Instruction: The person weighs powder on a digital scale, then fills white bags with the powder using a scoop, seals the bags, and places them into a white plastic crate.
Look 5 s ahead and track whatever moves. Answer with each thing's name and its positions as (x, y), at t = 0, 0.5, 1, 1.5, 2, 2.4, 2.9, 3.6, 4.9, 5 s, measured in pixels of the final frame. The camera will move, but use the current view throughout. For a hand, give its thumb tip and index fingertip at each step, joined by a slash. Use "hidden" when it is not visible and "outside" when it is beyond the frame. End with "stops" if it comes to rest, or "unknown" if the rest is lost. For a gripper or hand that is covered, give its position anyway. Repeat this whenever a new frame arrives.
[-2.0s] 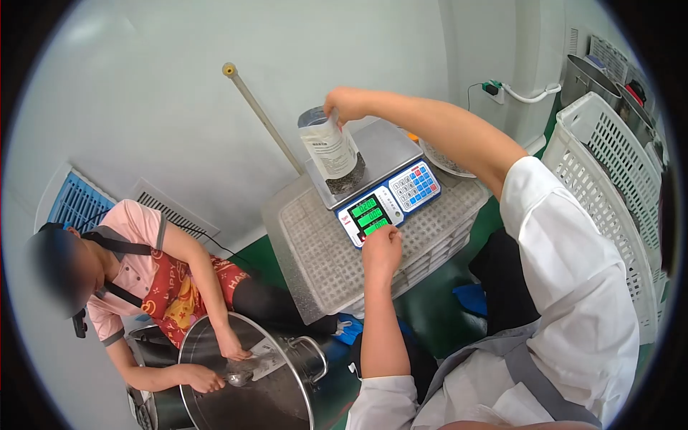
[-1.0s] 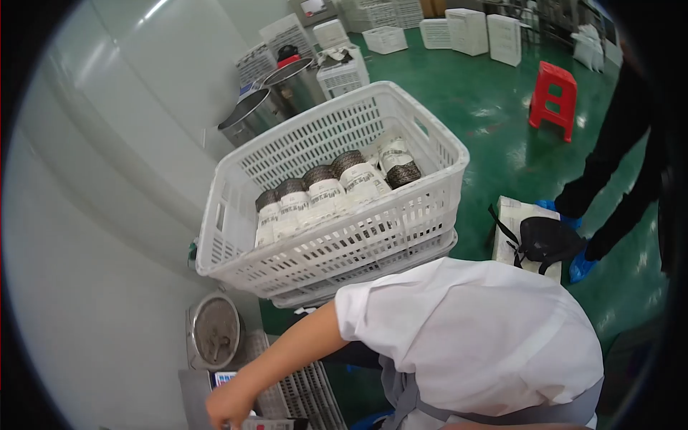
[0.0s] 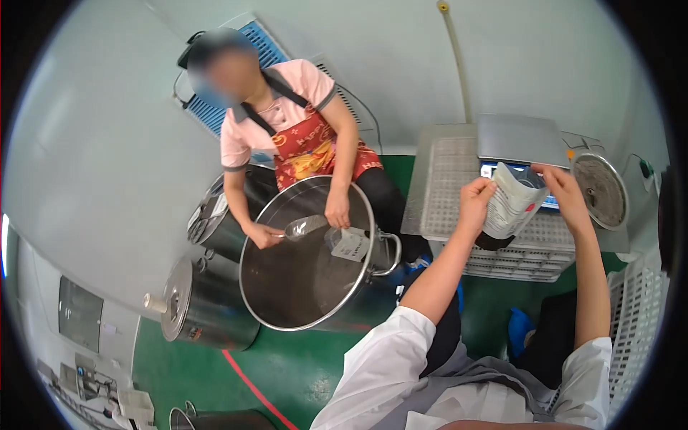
white powder pouch: (510, 206) (511, 234) (508, 226) (517, 232) (514, 240) (516, 234) (512, 234) (506, 244) (507, 227) (510, 226)
left hand: (493, 183)/(497, 189) (512, 214)/(509, 218) (502, 212)/(499, 213) (516, 218)/(511, 212) (520, 228)/(516, 220) (517, 217)/(512, 213) (517, 217)/(512, 210) (524, 222)/(520, 210) (505, 202)/(496, 208) (504, 200)/(500, 202)
right hand: (546, 172)/(540, 167) (527, 211)/(522, 207) (531, 220)/(528, 209) (525, 209)/(525, 202) (522, 220)/(521, 214) (527, 211)/(524, 211) (526, 212)/(524, 208) (526, 219)/(525, 215) (548, 216)/(552, 226) (552, 213)/(551, 223)

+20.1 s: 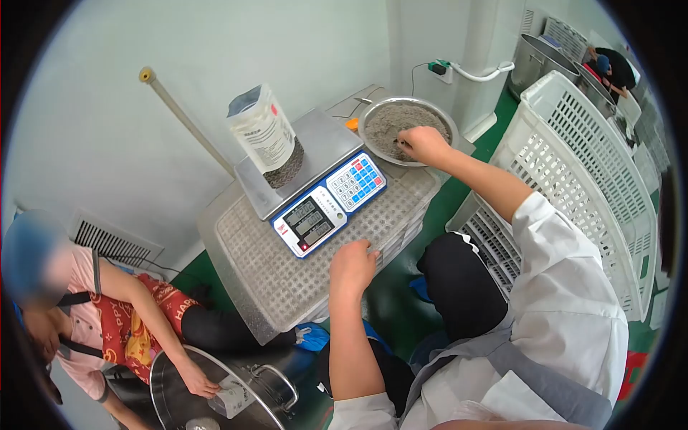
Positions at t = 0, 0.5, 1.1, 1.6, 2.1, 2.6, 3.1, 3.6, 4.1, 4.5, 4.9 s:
white powder pouch: (265, 137) (265, 137) (265, 137) (265, 137) (265, 137) (265, 137) (266, 141) (336, 247) (329, 251) (322, 259) (339, 240)
small metal scoop: (402, 145) (415, 137) (380, 87) (255, 75) (331, 49) (409, 146) stops
left hand: (375, 254)/(366, 247) (375, 249)/(366, 244) (375, 252)/(366, 245) (372, 252)/(363, 246) (371, 255)/(362, 250) (374, 256)/(365, 250) (337, 236)/(327, 229) (299, 252)/(306, 249) (306, 266)/(314, 265) (302, 271)/(307, 267) (327, 252)/(330, 246)
right hand: (401, 148)/(405, 140) (432, 112)/(438, 118) (433, 73)/(430, 82) (253, 30)/(266, 38) (362, 4)/(372, 17) (423, 148)/(412, 138) (252, 134)/(254, 123) (321, 250)/(323, 241) (343, 219)/(343, 216) (372, 234)/(361, 234) (390, 206)/(386, 219)

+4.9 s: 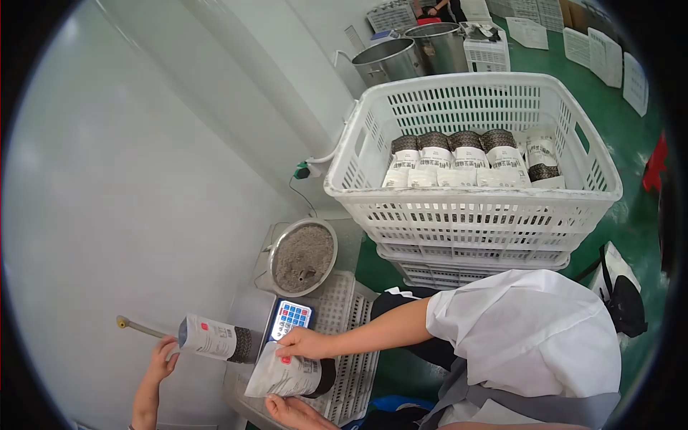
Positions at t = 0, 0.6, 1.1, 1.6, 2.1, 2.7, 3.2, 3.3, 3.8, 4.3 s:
white powder pouch: (292, 373) (298, 374) (300, 372) (300, 377) (340, 373) (311, 382) (337, 376) (329, 371) (275, 293) (392, 87)
left hand: (268, 393)/(270, 388) (268, 388)/(274, 387) (269, 383)/(271, 381) (269, 380)/(270, 377) (301, 374)/(305, 383) (272, 393)/(276, 390) (316, 372)/(316, 370) (318, 375)/(318, 374) (302, 380)/(307, 387) (294, 368)/(304, 370)
right hand: (275, 354)/(283, 360) (276, 361)/(280, 362) (280, 369)/(276, 364) (281, 368)/(277, 363) (314, 379)/(316, 371) (313, 370)/(315, 363) (303, 369)/(310, 363) (301, 361)/(309, 355) (259, 297)/(277, 297) outside

